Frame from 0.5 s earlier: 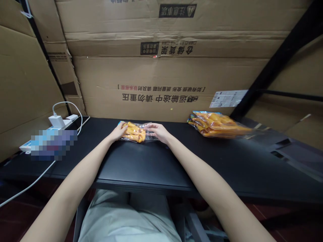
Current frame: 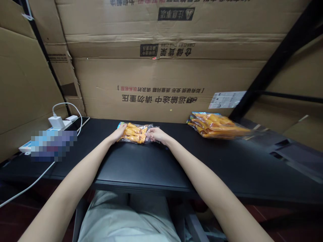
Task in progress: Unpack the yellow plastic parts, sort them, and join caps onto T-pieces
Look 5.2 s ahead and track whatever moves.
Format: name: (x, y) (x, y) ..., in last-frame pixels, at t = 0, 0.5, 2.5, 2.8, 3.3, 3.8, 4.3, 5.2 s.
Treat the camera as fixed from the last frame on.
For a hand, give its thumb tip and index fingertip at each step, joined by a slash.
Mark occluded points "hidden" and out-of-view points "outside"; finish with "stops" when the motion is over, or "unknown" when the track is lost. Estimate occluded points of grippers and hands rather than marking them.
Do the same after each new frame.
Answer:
clear plastic bag with colorful header: (136, 134) (136, 134) (132, 133) (133, 133) (139, 136) (141, 139) (136, 143) (135, 147)
left hand: (127, 125)/(131, 125) (126, 127)/(128, 124) (73, 135)/(71, 128) (117, 125)/(120, 122) (132, 123)/(130, 127) (132, 126)/(130, 127) (125, 126)/(126, 126) (124, 132)/(123, 129)
right hand: (144, 135)/(148, 135) (144, 136)/(148, 139) (148, 130)/(147, 135) (145, 138)/(148, 139) (158, 125)/(162, 122) (150, 125)/(150, 126) (148, 129)/(150, 128) (149, 133)/(150, 131)

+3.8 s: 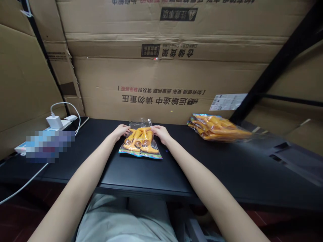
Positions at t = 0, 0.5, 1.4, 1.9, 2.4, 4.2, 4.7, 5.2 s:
clear plastic bag with colorful header: (140, 141) (136, 144) (135, 148) (134, 151) (139, 156) (223, 119) stops
left hand: (132, 127)/(130, 128) (125, 127)/(125, 127) (123, 133)/(123, 130) (126, 132)/(124, 130) (134, 130)/(131, 129) (123, 127)/(121, 125) (128, 134)/(130, 132) (125, 134)/(123, 129)
right hand: (150, 127)/(151, 127) (148, 131)/(150, 130) (149, 134)/(150, 133) (147, 132)/(152, 137) (149, 140)/(144, 140) (212, 113)/(238, 102) (159, 133)/(157, 131) (159, 133)/(158, 131)

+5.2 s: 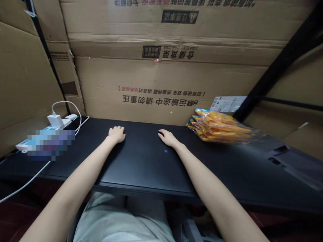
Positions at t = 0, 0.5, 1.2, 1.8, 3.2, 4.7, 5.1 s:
clear plastic bag with colorful header: (219, 122) (219, 122) (219, 122) (219, 122) (207, 123) (141, 130) (141, 130)
left hand: (125, 134)/(123, 129) (91, 124)/(81, 118) (117, 125)/(115, 118) (122, 133)/(123, 130) (122, 133)/(123, 130) (130, 137)/(134, 139) (122, 133)/(129, 132)
right hand: (159, 134)/(158, 131) (159, 133)/(158, 131) (159, 133)/(157, 131) (191, 117)/(185, 120) (181, 119)/(176, 121) (150, 133)/(152, 132) (147, 134)/(147, 132)

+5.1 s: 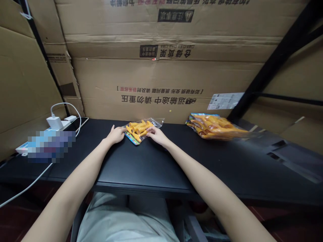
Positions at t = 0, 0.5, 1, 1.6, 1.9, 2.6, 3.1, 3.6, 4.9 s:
clear plastic bag with colorful header: (140, 130) (140, 130) (141, 131) (141, 126) (141, 127) (143, 123) (150, 120) (152, 119) (148, 111)
bunch of yellow plastic parts: hidden hidden hidden hidden hidden (143, 124) (150, 122) (152, 122) (148, 125)
left hand: (122, 134)/(129, 132) (131, 139)/(132, 131) (133, 141)/(133, 135) (133, 131)/(134, 133) (132, 135)/(133, 133) (134, 120)/(132, 121) (142, 115)/(140, 115) (146, 117)/(144, 119) (139, 103)/(139, 104)
right hand: (147, 134)/(147, 132) (153, 136)/(148, 124) (149, 143)/(139, 133) (146, 134)/(140, 131) (150, 129)/(146, 128) (151, 120)/(151, 120) (159, 116)/(159, 117) (161, 115)/(159, 116) (158, 96)/(156, 99)

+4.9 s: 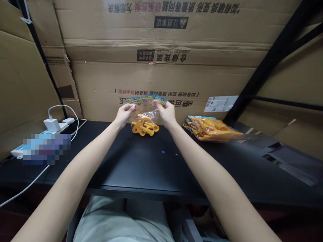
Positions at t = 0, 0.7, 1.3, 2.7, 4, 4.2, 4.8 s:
clear plastic bag with colorful header: (145, 114) (132, 125) (134, 132) (137, 132) (83, 116) (82, 117) (79, 117)
left hand: (137, 106)/(136, 106) (121, 119)/(121, 119) (125, 120)/(126, 127) (125, 128)/(123, 118) (90, 127)/(90, 123) (97, 127)/(90, 124) (93, 129)/(94, 125)
right hand: (154, 99)/(152, 101) (145, 122)/(143, 125) (146, 124)/(146, 126) unknown

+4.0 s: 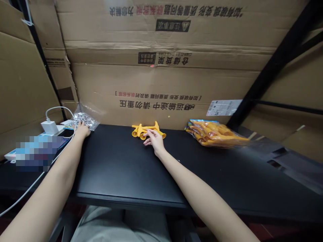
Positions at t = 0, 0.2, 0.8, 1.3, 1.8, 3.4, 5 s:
clear bag of yellow parts: (216, 130) (216, 130) (216, 130) (216, 130) (216, 130) (215, 133) (134, 130)
left hand: (90, 129)/(90, 125) (96, 130)/(89, 126) (92, 132)/(94, 128) (102, 126)/(101, 124) (131, 135)/(134, 133) (134, 136)/(136, 132) unknown
right hand: (147, 130)/(146, 130) (146, 130)/(145, 131) (145, 131)/(144, 133) (145, 133)/(144, 133) (144, 135)/(143, 135) (206, 126)/(193, 128) (151, 123)/(148, 130)

